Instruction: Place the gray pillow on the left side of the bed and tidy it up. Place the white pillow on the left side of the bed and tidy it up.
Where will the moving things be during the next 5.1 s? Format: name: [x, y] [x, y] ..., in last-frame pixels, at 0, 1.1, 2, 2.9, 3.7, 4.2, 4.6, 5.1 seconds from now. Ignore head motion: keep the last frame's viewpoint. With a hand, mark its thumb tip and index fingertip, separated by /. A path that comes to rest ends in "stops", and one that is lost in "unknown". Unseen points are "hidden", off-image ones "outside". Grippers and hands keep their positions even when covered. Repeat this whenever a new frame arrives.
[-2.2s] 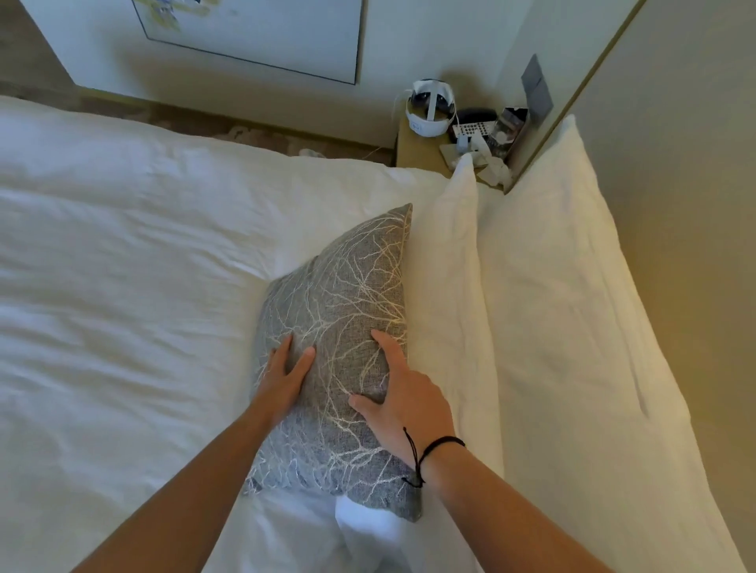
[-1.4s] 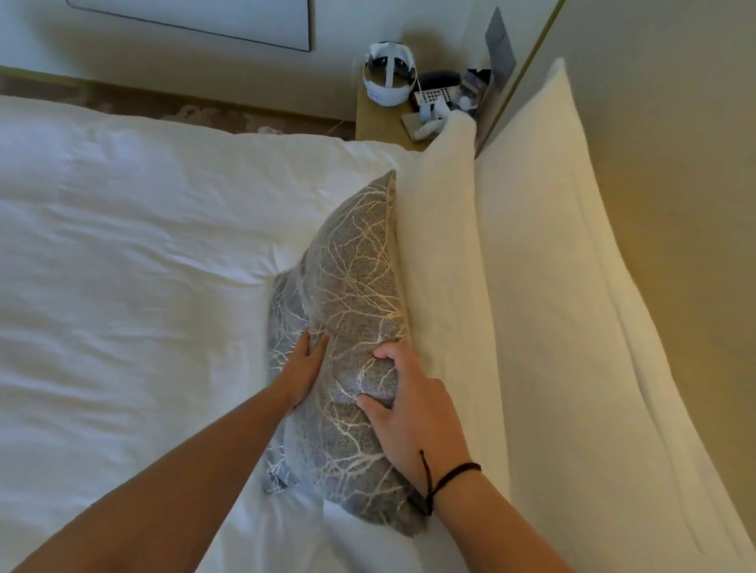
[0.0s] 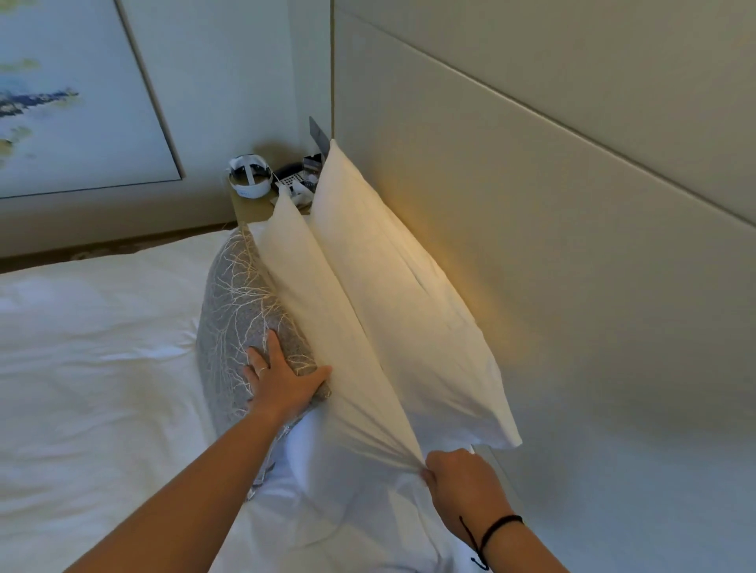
gray cushion with branch pattern: [246, 337] [261, 356] hidden hidden hidden hidden hidden hidden
small white pillow: [333, 352] [343, 378] hidden hidden hidden hidden hidden hidden
large white pillow: [408, 307] [410, 329] [456, 544] stops
left hand: [331, 367]/[268, 331] [363, 425]/[310, 382] outside unknown
right hand: [426, 461]/[443, 483] [539, 449]/[542, 468] outside unknown

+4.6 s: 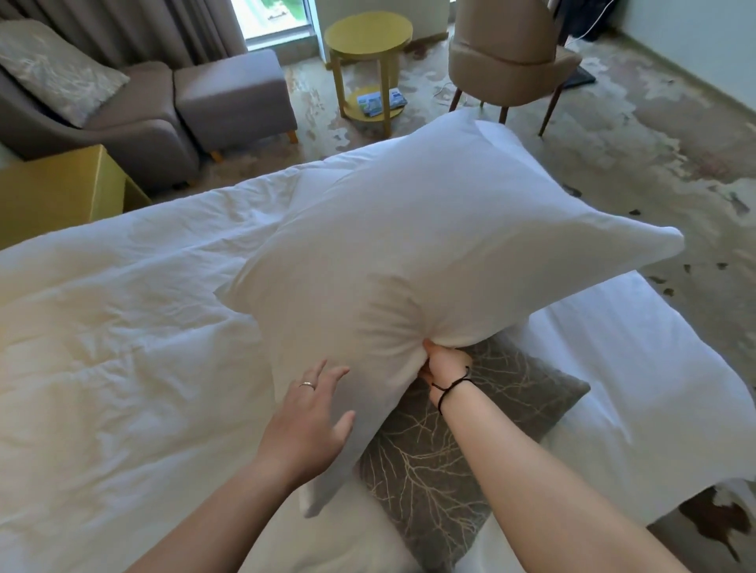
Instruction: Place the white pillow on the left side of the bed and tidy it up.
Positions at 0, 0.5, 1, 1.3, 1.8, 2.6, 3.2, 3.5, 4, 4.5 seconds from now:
large white pillow: [431, 260] [416, 260] [422, 272] [402, 277] [219, 381] outside outside outside outside outside
left hand: [352, 411]/[346, 366] [313, 363]/[309, 348] [307, 402]/[307, 398] [233, 423]/[242, 413] outside/[10, 382] outside outside outside outside outside
right hand: [420, 344]/[422, 344] [342, 345]/[340, 348] [377, 378]/[369, 356] [333, 368]/[331, 368] [77, 341]/[82, 351] outside outside outside outside outside

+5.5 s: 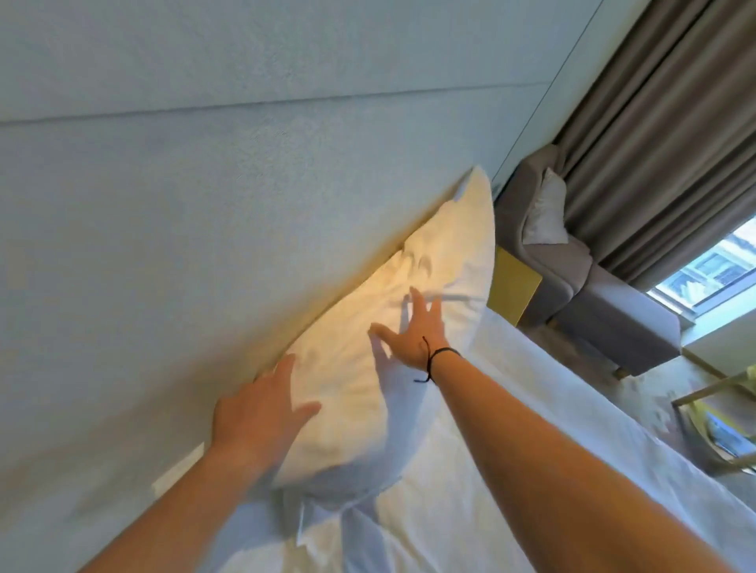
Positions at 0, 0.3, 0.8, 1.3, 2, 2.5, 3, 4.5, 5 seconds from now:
large white pillow: [384, 348] [391, 352] [375, 353] [340, 354] stops
left hand: [325, 395]/[298, 353] [336, 492]/[295, 430] [252, 377]/[230, 385] [479, 567]/[470, 528] outside outside outside outside outside
right hand: [373, 326]/[411, 293] [341, 392]/[387, 357] [310, 454]/[341, 392] outside outside outside outside outside outside

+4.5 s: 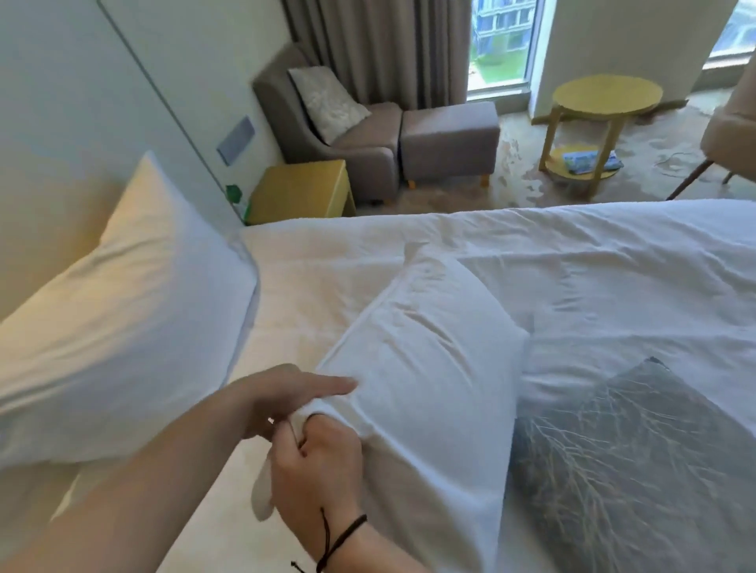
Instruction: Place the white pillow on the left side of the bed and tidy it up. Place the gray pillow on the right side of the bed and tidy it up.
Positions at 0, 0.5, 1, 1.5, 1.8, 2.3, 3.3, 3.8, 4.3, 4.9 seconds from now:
small white pillow: [419, 396] [402, 446] [417, 436] [410, 419] [330, 387] [263, 328] [260, 340] [245, 349] stops
gray cushion with branch pattern: [644, 484] [644, 484] [644, 484] [644, 484] [644, 484] [644, 484] [644, 484] [644, 484] [676, 520] [685, 518]
left hand: [363, 387]/[336, 413] [286, 507]/[278, 553] [290, 516]/[280, 560] [246, 453]/[215, 496] [116, 389]/[102, 432] [128, 395]/[129, 412] [88, 416]/[95, 407] [328, 463]/[347, 457] [449, 522]/[459, 518] [466, 513]/[469, 509]
right hand: [285, 430]/[290, 458] [256, 451]/[274, 445] [299, 493]/[328, 457] [279, 430]/[332, 404] [159, 363]/[221, 336] [132, 380]/[157, 336] [194, 418]/[231, 365] [504, 560]/[541, 535] outside/[650, 571] outside/[630, 559]

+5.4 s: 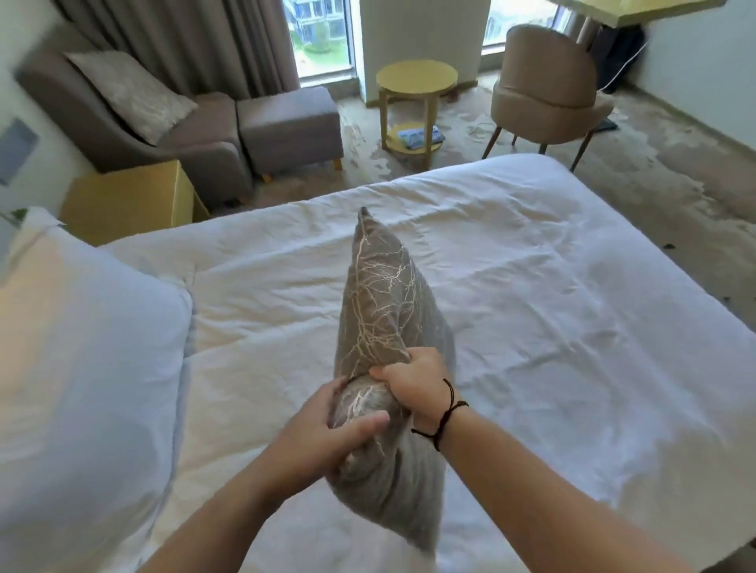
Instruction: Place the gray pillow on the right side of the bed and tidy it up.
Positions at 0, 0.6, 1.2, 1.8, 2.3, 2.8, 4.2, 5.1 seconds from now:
gray cushion with branch pattern: [392, 372] [145, 442] [107, 443] [27, 357] [30, 361] [1, 357] [25, 369] [25, 369]
left hand: [387, 423]/[362, 375] [146, 557]/[118, 480] [55, 516]/[18, 537] outside outside outside outside outside
right hand: [371, 375]/[373, 372] [101, 520]/[157, 373] [137, 380]/[133, 392] [31, 368]/outside outside outside outside outside

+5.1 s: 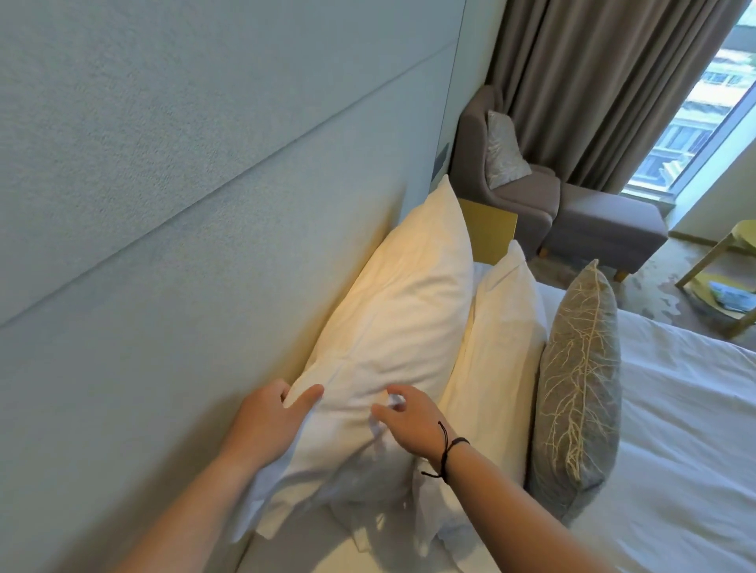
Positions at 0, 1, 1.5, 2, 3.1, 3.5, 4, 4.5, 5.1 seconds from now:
large white pillow: [378, 343] [379, 346] [387, 330] [379, 347] [387, 332] [396, 320] [381, 316] [374, 328] [381, 340]
left hand: [317, 386]/[282, 411] [360, 358]/[327, 352] [347, 346]/[328, 366] [328, 332]/[303, 351] [375, 286]/[365, 298] [413, 229]/[402, 244] [390, 203]/[394, 204] [380, 259]/[372, 255] [254, 428]/[254, 422]
right hand: [371, 404]/[384, 386] [425, 270]/[410, 270] [408, 266]/[408, 270] [419, 246]/[418, 245] [412, 324]/[436, 308] [426, 311]/[452, 301] [409, 314]/[434, 311] [396, 348]/[426, 335] [359, 388]/[394, 365]

